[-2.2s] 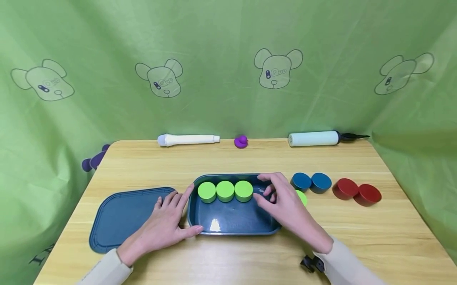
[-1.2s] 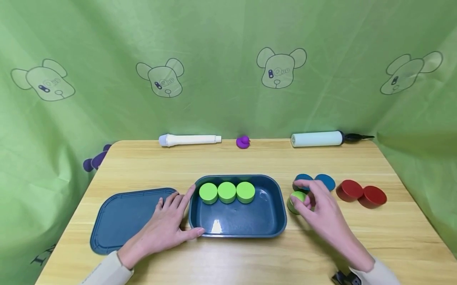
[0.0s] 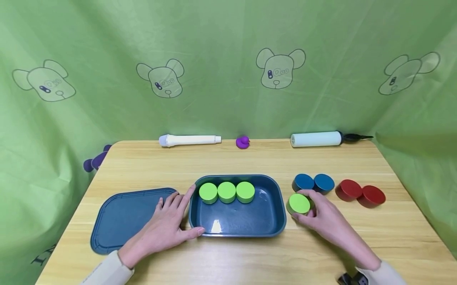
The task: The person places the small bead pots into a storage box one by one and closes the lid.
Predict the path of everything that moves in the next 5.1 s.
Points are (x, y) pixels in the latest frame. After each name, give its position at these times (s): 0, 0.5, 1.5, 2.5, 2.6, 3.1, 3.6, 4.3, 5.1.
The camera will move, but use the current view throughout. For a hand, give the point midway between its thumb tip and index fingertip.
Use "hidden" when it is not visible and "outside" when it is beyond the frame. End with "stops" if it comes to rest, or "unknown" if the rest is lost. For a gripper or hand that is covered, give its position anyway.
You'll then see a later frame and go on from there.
green-lidded bead pot: (298, 205) (300, 203) (293, 192) (271, 191) (269, 191) (264, 194) stops
right hand: (304, 203) (307, 202) (300, 192) (279, 189) (278, 189) (274, 192) stops

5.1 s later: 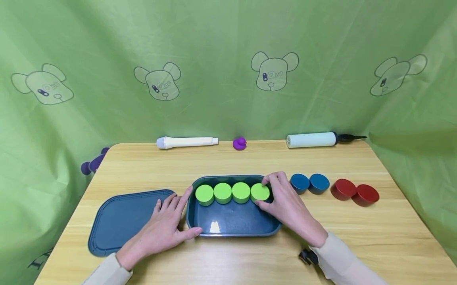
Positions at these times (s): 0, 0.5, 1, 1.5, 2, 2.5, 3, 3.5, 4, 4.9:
red-lidded bead pot: (366, 196) (366, 196) (366, 196) (366, 196) (366, 196) (366, 196) (366, 196) (366, 196) (367, 195) (376, 197)
right hand: (270, 192) (272, 189) (278, 187) (298, 182) (318, 177) (343, 178) (362, 183) (371, 188) (373, 191) (383, 195)

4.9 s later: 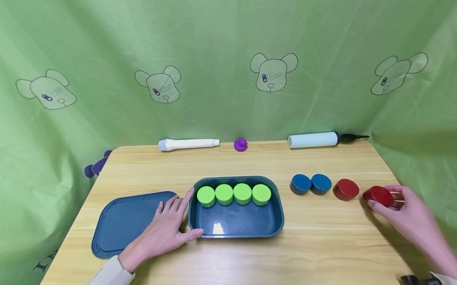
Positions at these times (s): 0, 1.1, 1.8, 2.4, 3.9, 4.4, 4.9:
red-lidded bead pot: (378, 197) (350, 190) (313, 189) (279, 190) (219, 211) (208, 216) (205, 217)
right hand: (386, 195) (357, 187) (320, 185) (288, 189) (229, 210) (218, 214) (220, 214)

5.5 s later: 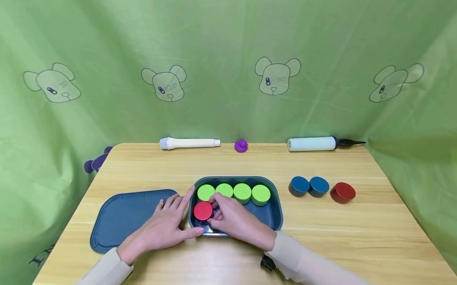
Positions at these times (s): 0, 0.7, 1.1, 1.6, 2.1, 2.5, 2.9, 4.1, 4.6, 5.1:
right hand: (220, 212) (221, 206) (226, 203) (241, 201) (262, 198) (279, 194) (300, 190) (350, 184) (352, 188) (352, 191)

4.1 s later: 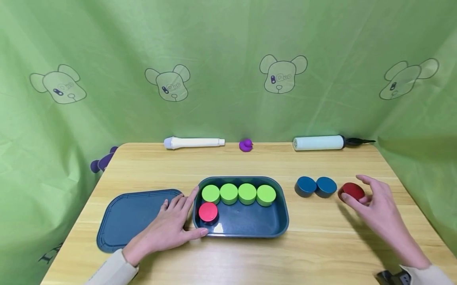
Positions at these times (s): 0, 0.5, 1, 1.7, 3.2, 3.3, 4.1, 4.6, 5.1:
red-lidded bead pot: (351, 193) (352, 193) (353, 194) (358, 191) (311, 194) (308, 193) (270, 197) (254, 203) (242, 207)
right hand: (359, 185) (361, 189) (361, 191) (367, 189) (318, 192) (314, 193) (277, 197) (261, 202) (250, 207)

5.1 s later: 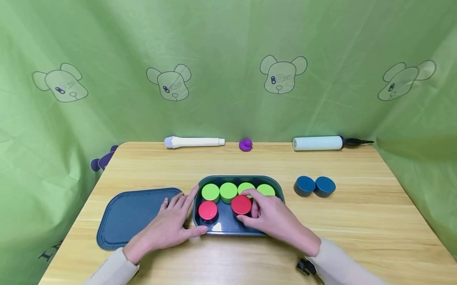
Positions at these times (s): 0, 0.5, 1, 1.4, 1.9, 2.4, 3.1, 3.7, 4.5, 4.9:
red-lidded bead pot: (241, 206) (235, 211) (231, 211) stops
right hand: (250, 206) (244, 210) (243, 211) (243, 213) (241, 211) (243, 208) (252, 201) (272, 195) (307, 187) (320, 183)

